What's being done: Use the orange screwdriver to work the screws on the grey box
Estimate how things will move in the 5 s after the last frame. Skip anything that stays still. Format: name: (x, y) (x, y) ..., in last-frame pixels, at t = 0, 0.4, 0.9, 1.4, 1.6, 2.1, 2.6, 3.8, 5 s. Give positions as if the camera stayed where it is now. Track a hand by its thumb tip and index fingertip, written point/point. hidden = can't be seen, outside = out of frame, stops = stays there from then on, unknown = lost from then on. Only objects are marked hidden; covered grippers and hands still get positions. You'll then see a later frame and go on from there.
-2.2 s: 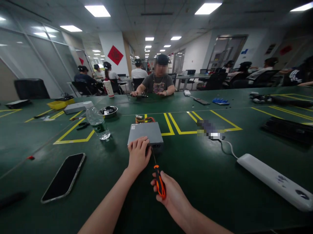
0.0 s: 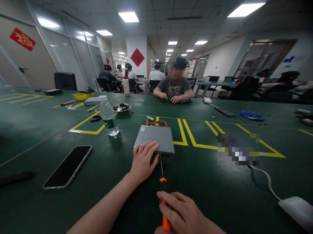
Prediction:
orange and black screwdriver: (164, 189) (161, 188) (161, 188) (160, 188) (159, 188) (173, 198) (175, 191) (173, 192) (171, 197)
right hand: (159, 232)/(155, 210) (158, 227)/(157, 215) (157, 229)/(155, 212) (154, 232)/(155, 208) (153, 232)/(149, 205) outside/(168, 219) (176, 226)/(171, 208) (171, 233)/(174, 212) (169, 233)/(164, 209)

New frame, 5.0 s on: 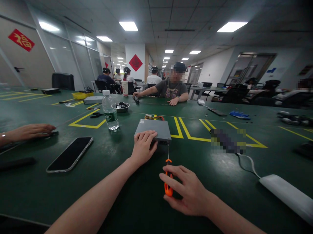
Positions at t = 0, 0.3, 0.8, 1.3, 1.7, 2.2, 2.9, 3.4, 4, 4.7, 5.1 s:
right hand: (167, 194)/(162, 178) (165, 199)/(169, 178) (164, 199)/(166, 178) (163, 198)/(163, 177) (164, 198)/(165, 180) (161, 198)/(162, 178) (163, 196)/(164, 183) (164, 196)/(167, 181) (165, 199)/(166, 179) (164, 197)/(164, 180) (166, 197)/(168, 181)

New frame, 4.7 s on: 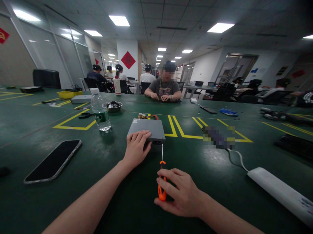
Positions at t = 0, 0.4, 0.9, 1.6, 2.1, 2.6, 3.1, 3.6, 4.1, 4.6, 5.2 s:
orange and black screwdriver: (162, 170) (164, 170) (157, 170) (152, 170) (149, 166) stops
right hand: (159, 201)/(158, 182) (161, 200)/(162, 184) (157, 201)/(156, 184) (152, 203)/(147, 181) (143, 196)/(143, 175) (150, 196)/(147, 180) (145, 198)/(145, 183) (146, 200)/(148, 185) (146, 198)/(151, 184) (147, 199)/(150, 183) (149, 200)/(146, 176)

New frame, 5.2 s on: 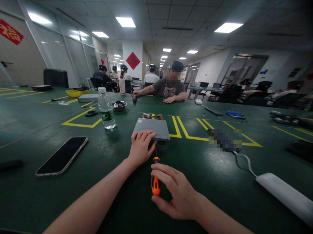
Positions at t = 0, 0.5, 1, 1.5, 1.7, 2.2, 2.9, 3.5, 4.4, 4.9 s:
orange and black screwdriver: (156, 166) (157, 166) (156, 166) (155, 167) (157, 166) (158, 166) (170, 168) (175, 165) (173, 167) (170, 166)
right hand: (154, 198)/(152, 175) (155, 197)/(152, 175) (155, 197)/(150, 173) (153, 197)/(149, 178) (153, 200)/(156, 180) (153, 201)/(156, 178) (171, 191)/(169, 177) (177, 185)/(175, 174) (173, 194)/(166, 176) (172, 193)/(165, 174)

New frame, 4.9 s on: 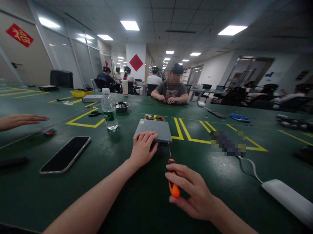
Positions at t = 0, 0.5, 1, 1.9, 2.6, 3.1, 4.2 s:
right hand: (174, 196)/(167, 177) (177, 194)/(171, 177) (178, 195)/(170, 176) (182, 193)/(173, 173) (176, 193)/(178, 179) (176, 200)/(175, 176) (172, 199)/(168, 180)

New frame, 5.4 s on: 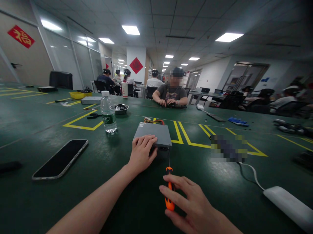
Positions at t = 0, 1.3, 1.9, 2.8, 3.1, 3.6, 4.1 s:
orange and black screwdriver: (169, 177) (162, 177) (161, 176) (160, 176) (159, 177) (158, 176) (163, 177)
right hand: (171, 208)/(162, 190) (165, 207)/(162, 188) (162, 209)/(156, 189) (159, 213)/(155, 190) (162, 211)/(155, 190) (160, 208)/(153, 194) (161, 211)/(160, 191)

